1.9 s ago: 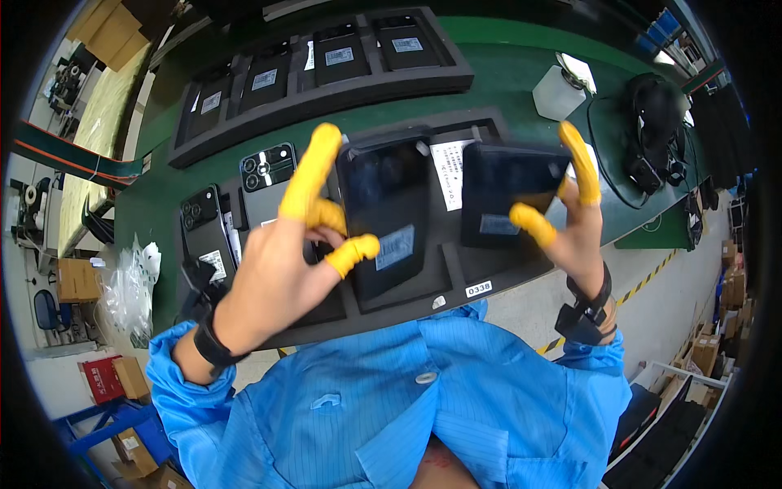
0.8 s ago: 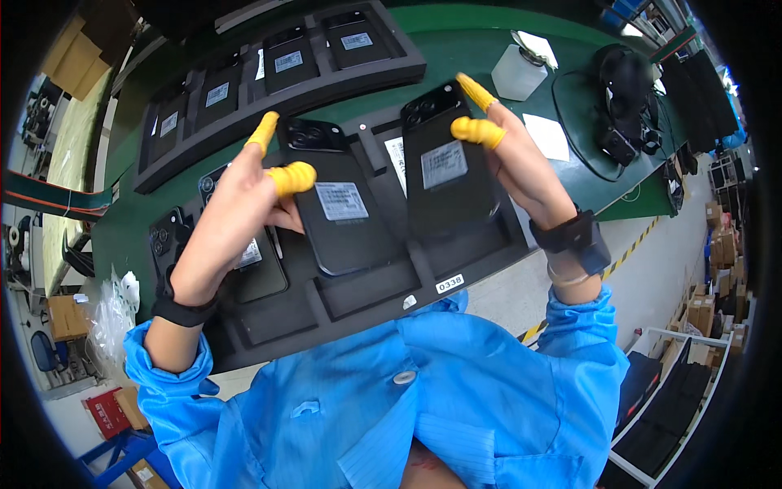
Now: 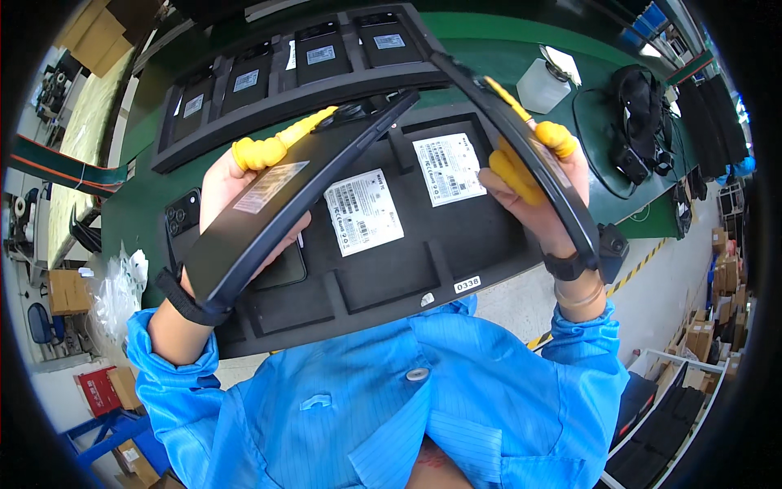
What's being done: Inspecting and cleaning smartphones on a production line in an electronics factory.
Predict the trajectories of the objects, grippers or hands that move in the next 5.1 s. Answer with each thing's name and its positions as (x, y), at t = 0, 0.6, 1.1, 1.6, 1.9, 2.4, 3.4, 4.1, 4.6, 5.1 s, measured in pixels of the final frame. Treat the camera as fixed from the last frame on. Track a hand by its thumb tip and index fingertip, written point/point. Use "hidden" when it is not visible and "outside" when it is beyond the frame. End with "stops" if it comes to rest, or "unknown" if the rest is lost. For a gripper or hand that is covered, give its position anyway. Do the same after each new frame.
dark smartphone with label: (291, 193) (349, 199) stops
dark smartphone with label: (525, 153) (473, 164) (458, 158) stops
dark smartphone with label: (184, 230) (184, 230) (184, 230) (180, 265) (190, 289) (184, 257) (209, 252) (195, 210) (167, 249) (200, 253)
dark smartphone with label: (276, 251) (276, 251) (276, 251) (258, 217) (247, 255) (264, 224) (270, 215) (313, 150) (366, 159) (271, 234)
left hand: (267, 132)/(310, 142) (295, 215)/(264, 134) (199, 259)/(172, 205) (187, 288)/(145, 224) (196, 312)/(153, 258) (183, 267)/(123, 218) (202, 233)/(182, 176) (147, 218)/(168, 195) (129, 221)/(159, 199) (178, 248)/(161, 209)
right hand: (537, 121)/(511, 134) (479, 142)/(483, 102) (357, 185)/(326, 127) (296, 198)/(279, 129) (297, 273)/(237, 201) (285, 213)/(268, 114) (229, 227)/(242, 136) (311, 105)/(280, 134) (321, 116)/(312, 125) (260, 210)/(272, 173)

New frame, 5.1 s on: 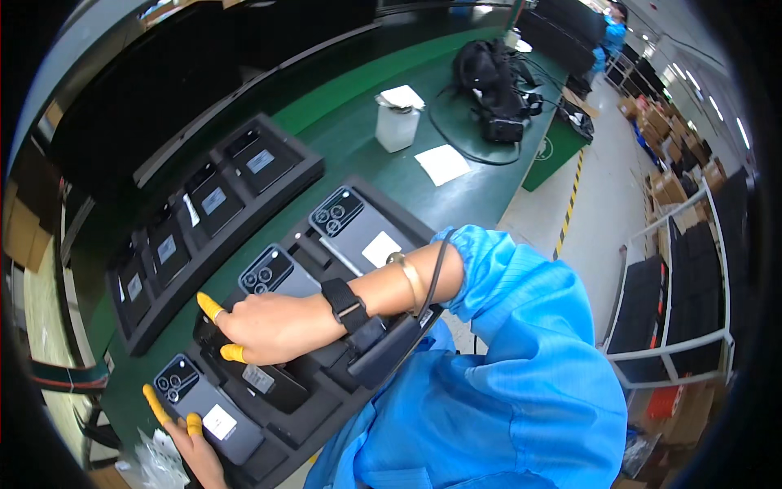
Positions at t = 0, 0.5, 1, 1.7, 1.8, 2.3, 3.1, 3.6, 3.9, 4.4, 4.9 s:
dark smartphone with label: (283, 284) (283, 284) (286, 305) (186, 199) (184, 195) (193, 200) stops
dark smartphone with label: (364, 237) (364, 237) (366, 237) (253, 138) (247, 137) (254, 150) stops
dark smartphone with label: (208, 410) (210, 411) (199, 416) (116, 295) (114, 285) (124, 284) stops
dark smartphone with label: (254, 367) (255, 367) (253, 366) (159, 241) stops
black foam tray numbered 0338: (293, 336) (293, 336) (280, 340) (176, 225) stops
left hand: (189, 414)/(155, 387) (202, 450)/(197, 446) (219, 472)/(193, 462) (97, 339)/(85, 316) (94, 326)/(84, 306) (99, 310)/(92, 298) (60, 176)/(51, 165) (41, 174)/(47, 165) (60, 168)/(62, 170) (65, 151)/(65, 143) (69, 144)/(85, 138)
right hand: (237, 353)/(229, 319) (424, 200)/(414, 194) (420, 235)/(411, 212) (304, 108)/(293, 101) (296, 109)/(285, 102) (311, 117)/(298, 118) (316, 127)/(307, 142) (311, 126)/(302, 145) (313, 124)/(304, 142) (309, 128)/(300, 145) (306, 125)/(298, 140)

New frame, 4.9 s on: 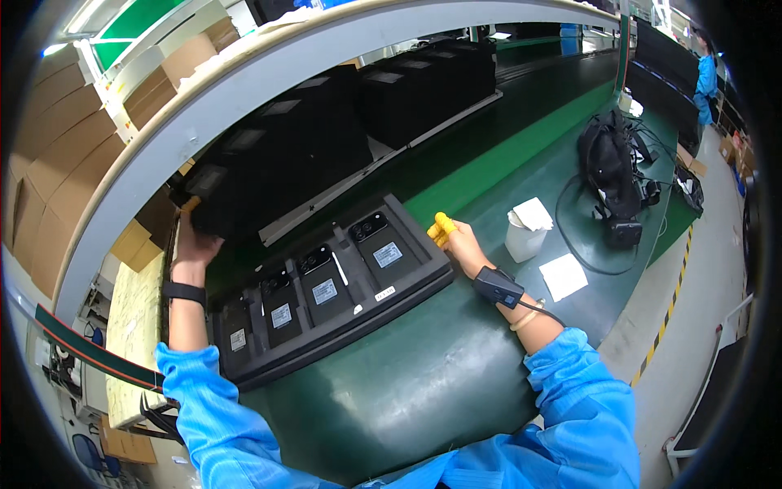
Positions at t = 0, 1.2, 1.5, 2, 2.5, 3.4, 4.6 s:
black foam tray: (269, 141) (392, 428) (392, 438) stops
glossy smartphone with label and pull tab: hidden (356, 447) (372, 451) (372, 451) (375, 458) (351, 438) (351, 438)
glossy smartphone with label and pull tab: hidden (432, 399) (449, 408) (449, 408) (456, 419) (440, 402) (431, 403)
glossy smartphone with label and pull tab: hidden (505, 343) (520, 354) (520, 354) (520, 354) (518, 363) (490, 377)
left hand: (191, 197)/(208, 193) outside/(258, 483) outside (329, 431)/(327, 416) (331, 428)/(334, 412) (283, 447)/(273, 432) (251, 408)/(235, 380)
right hand: (436, 218)/(427, 231) (533, 448)/(511, 439) (560, 435)/(561, 436) (431, 367)/(419, 356) (422, 389)/(417, 363) (498, 339)/(486, 312) (441, 409)/(401, 357)

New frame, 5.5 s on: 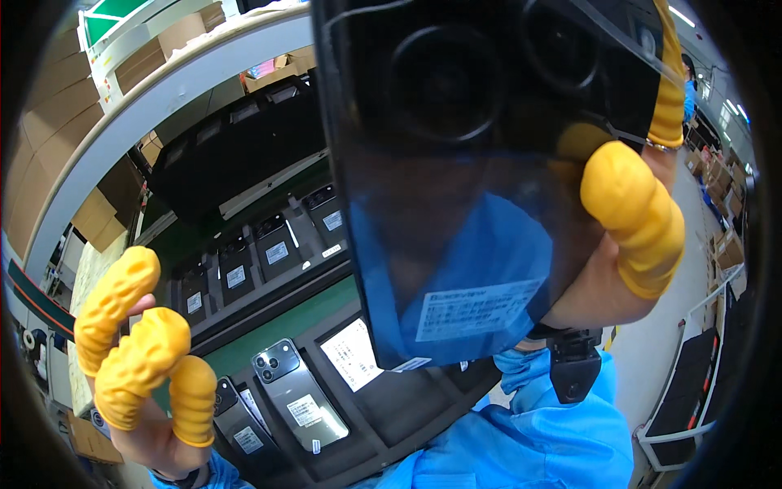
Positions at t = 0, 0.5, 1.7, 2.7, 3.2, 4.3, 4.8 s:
glossy smartphone with label and pull tab: (477, 183) (530, 162) (534, 185) (597, 93) (547, 168) (464, 179) (513, 129)
left hand: (207, 377)/(168, 319) (81, 362)/(49, 306) unknown
right hand: (635, 205)/(631, 116) (633, 152)/(624, 85) (595, 168)/(605, 18) (636, 181)/(613, 135) (646, 191)/(633, 138) (647, 181)/(639, 71) (610, 185)/(599, 20)

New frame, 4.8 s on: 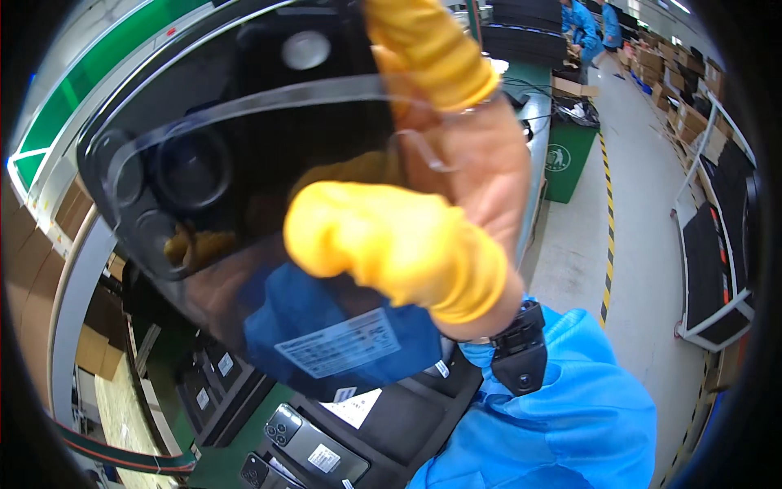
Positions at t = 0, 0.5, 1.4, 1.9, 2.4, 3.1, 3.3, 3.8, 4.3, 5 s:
glossy smartphone with label and pull tab: (281, 220) (313, 236) (353, 225) (348, 252) (343, 241) (294, 260) (276, 269) (279, 273) (230, 323) (165, 291)
right hand: (336, 264)/(363, 10) (402, 151)/(427, 22) (385, 185)/(407, 6) (364, 237)/(392, 62) (371, 254)/(388, 51) (302, 279)/(337, 52) (255, 321)/(351, 32) (300, 337)/(307, 60) (270, 309)/(236, 97) (147, 359)/(92, 231)

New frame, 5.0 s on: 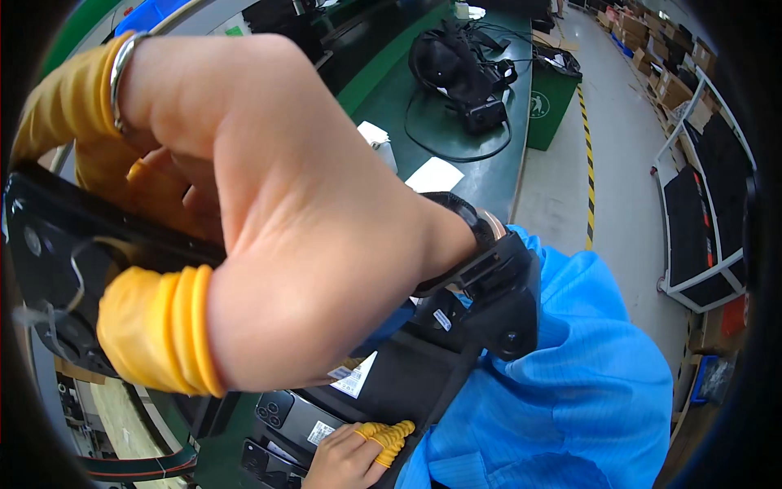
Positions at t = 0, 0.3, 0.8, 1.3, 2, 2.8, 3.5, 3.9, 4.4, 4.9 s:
glossy smartphone with label and pull tab: (86, 263) (166, 258) (288, 201) (280, 217) (251, 237) (333, 353) (321, 348) (320, 349) (318, 349) (332, 349)
left hand: (395, 450)/(403, 430) (400, 450)/(404, 429) (408, 446)/(403, 432) (405, 449)/(400, 436) (407, 449)/(400, 436) (398, 462)/(390, 441) (380, 398)/(366, 393) (392, 404)/(365, 395) (370, 398)/(358, 394) (485, 383)/(456, 340)

